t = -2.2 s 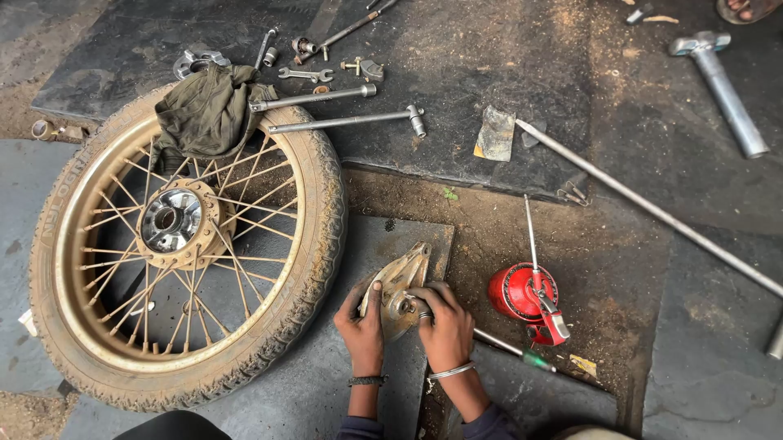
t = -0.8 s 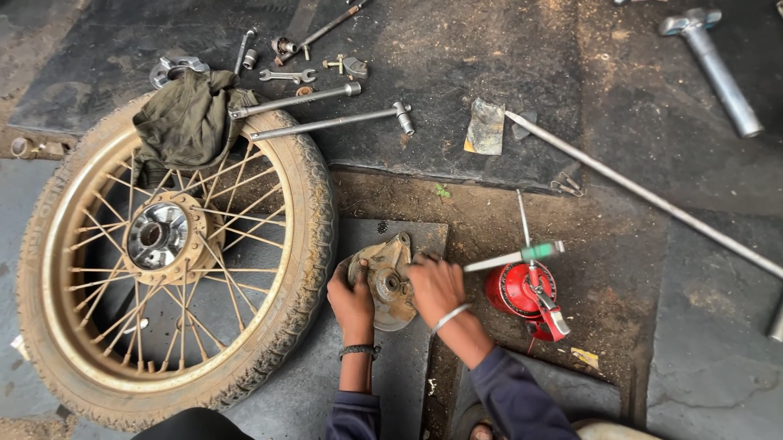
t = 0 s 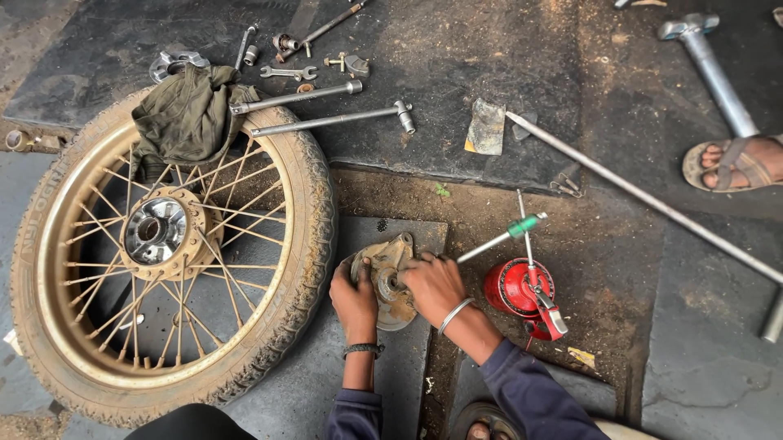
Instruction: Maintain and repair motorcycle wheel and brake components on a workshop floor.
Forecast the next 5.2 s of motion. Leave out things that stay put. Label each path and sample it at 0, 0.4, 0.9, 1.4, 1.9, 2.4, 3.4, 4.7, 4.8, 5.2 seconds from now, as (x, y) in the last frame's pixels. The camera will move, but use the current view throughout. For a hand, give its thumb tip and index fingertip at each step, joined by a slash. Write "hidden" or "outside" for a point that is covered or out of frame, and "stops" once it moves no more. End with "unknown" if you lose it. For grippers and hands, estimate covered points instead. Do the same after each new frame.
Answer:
dirty metal drum brake backing plate: (388, 282) (385, 286) (383, 287) (383, 287) (383, 288) (382, 287) (372, 289) (383, 292) stops
long green-handled screwdriver: (477, 251) (480, 264) (481, 278) (480, 274) (481, 269) (485, 282) (483, 323) (497, 373) (501, 361) (491, 369)
left hand: (364, 261)/(351, 260) (361, 263)/(351, 260) (361, 264)/(351, 260) (359, 265)/(349, 260) (360, 265)/(350, 261) (360, 265)/(349, 261) (349, 298)/(340, 298) (350, 297)/(354, 299) stops
right hand: (423, 286)/(405, 281) (418, 297)/(402, 291) (418, 297)/(399, 289) (418, 302)/(398, 292) (422, 300)/(400, 291) (423, 301)/(405, 289) (410, 306)/(399, 285) (443, 355)/(421, 319) (444, 349)/(422, 321) (429, 340)/(417, 327)

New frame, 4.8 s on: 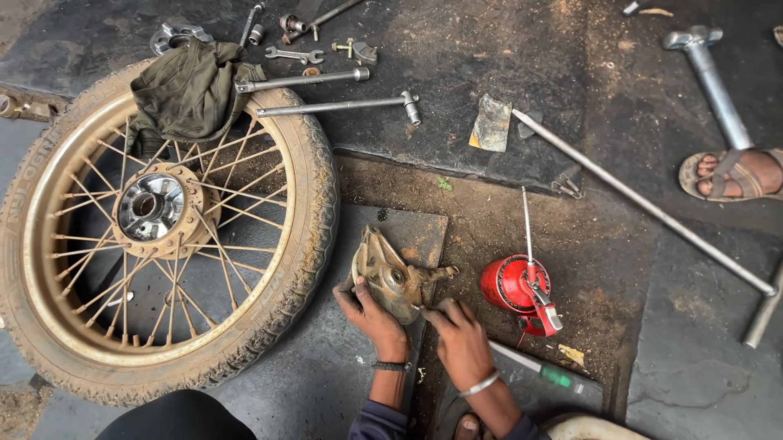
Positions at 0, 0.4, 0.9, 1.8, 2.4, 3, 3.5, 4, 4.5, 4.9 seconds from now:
long green-handled screwdriver: (504, 351) (493, 359) (488, 359) (482, 355) (484, 360) (476, 373) (484, 354) (486, 368) (487, 383) (486, 376)
left hand: (356, 281)/(360, 283) (355, 284)/(358, 283) (358, 286)/(361, 286) (360, 288)/(362, 286) (364, 291)/(365, 290) (367, 295)/(367, 290) (375, 290)/(355, 286) (380, 285)/(358, 287) (376, 290)/(354, 285) (373, 291)/(375, 280)
right hand: (446, 337)/(426, 309) (432, 328)/(421, 315) (435, 327)/(423, 310) (436, 326)/(425, 309) (434, 320)/(429, 309) (428, 325)/(425, 299) (430, 315)/(424, 292) (430, 312)/(429, 293) (436, 325)/(431, 309) (439, 331)/(432, 310)

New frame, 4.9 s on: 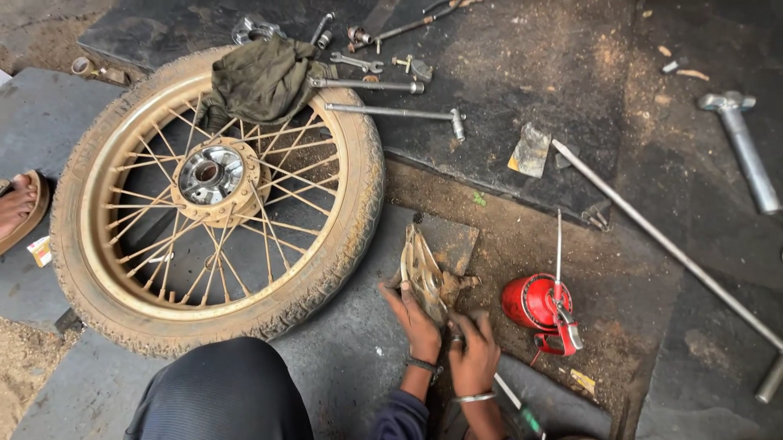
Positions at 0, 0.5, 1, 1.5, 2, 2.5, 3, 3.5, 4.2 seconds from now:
dirty metal drum brake backing plate: (423, 276) (426, 278) (426, 276) (427, 282) (434, 280) (434, 285) (428, 282) (424, 279) (417, 236)
long green-handled screwdriver: (500, 383) (491, 382) (505, 378) (521, 330) (517, 262) (512, 251) (515, 277) (527, 269) (519, 243)
left hand: (403, 285)/(404, 278) (406, 287)/(408, 283) (409, 290)/(409, 284) (410, 295)/(408, 289) (421, 292)/(411, 288) (423, 294)/(414, 292) (428, 295)/(411, 289) (406, 272)/(401, 268) (411, 201)/(397, 197)
right hand: (459, 334)/(455, 312) (450, 327)/(446, 306) (449, 314)/(444, 293) (453, 295)/(442, 278) (467, 268)/(443, 253) (463, 258)/(442, 238) (449, 262)/(441, 248) (466, 284)/(448, 262) (463, 240)/(448, 228)

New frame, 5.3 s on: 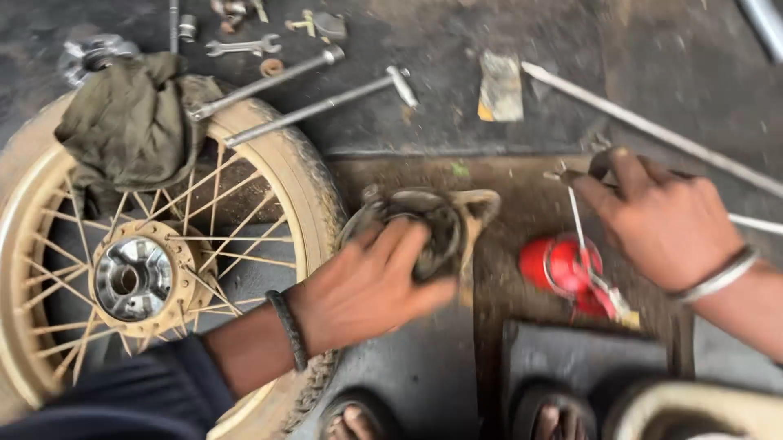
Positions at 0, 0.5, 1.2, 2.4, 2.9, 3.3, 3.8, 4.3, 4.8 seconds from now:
dirty metal drum brake backing plate: (422, 235) (398, 260) (380, 208) (367, 219) (365, 216) (361, 213) stops
long green-handled screwdriver: (744, 221) outside (581, 247) (428, 346) (429, 333) (420, 339) (439, 330) (433, 323) (432, 323)
left hand: (411, 287)/(439, 274) (409, 304)/(443, 304) (358, 179)/(358, 179) (341, 193)/(340, 191) (336, 197)/(335, 195) (331, 195)/(330, 197) stops
right hand: (616, 208)/(585, 185) (633, 233)/(579, 198) (497, 241)/(471, 211) (386, 286)/(380, 274) (387, 281)/(378, 269) (388, 280)/(383, 260) (403, 276)/(393, 259) (395, 277)/(386, 256) (395, 276)/(383, 256)

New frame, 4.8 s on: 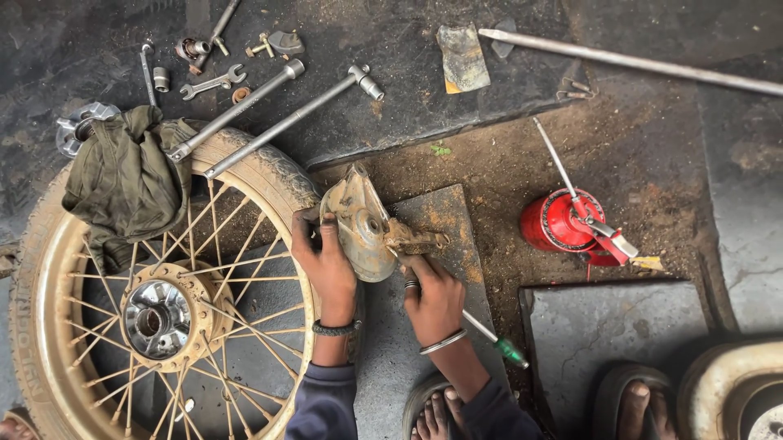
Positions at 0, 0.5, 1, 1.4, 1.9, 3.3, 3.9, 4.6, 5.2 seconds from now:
long green-handled screwdriver: (470, 319) (473, 328) (468, 326) (462, 330) (464, 339) (465, 329) (469, 324) (470, 322) (478, 328)

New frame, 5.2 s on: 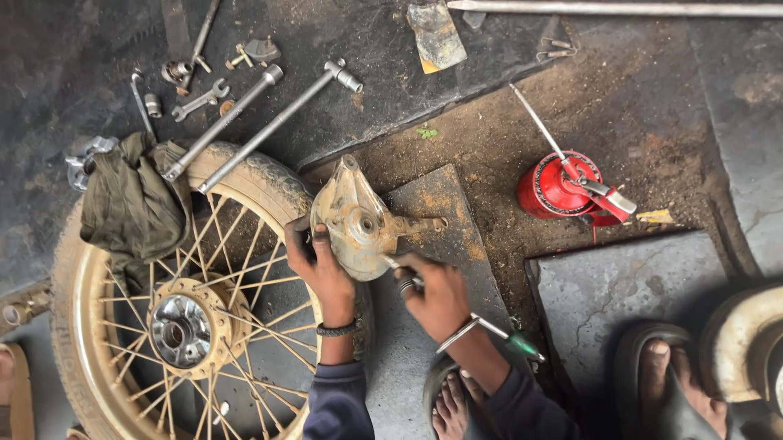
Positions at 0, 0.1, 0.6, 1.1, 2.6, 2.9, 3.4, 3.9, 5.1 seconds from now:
dirty metal drum brake backing plate: (356, 221) (357, 221) (359, 224) (357, 225) (349, 230) (350, 232) (353, 233) (353, 233) (416, 253)
long green-handled screwdriver: (477, 320) (480, 308) (482, 282) (479, 265) (478, 317) (472, 310) (484, 295) (469, 328) hidden
left hand: (316, 224)/(316, 224) (320, 226)/(318, 223) (324, 235)/(322, 226) (322, 235)/(323, 224) (307, 230)/(312, 227) (311, 230)/(315, 228) (317, 232)/(313, 223) (320, 230)/(316, 221) (442, 285)/(462, 271)
right hand: (412, 269)/(400, 260) (411, 265)/(400, 255) (404, 265)/(406, 260) (402, 277)/(401, 273) (421, 273)/(411, 267) (419, 281)/(406, 280) (424, 263)/(416, 257) (408, 273)/(397, 266) (512, 233)/(522, 225)

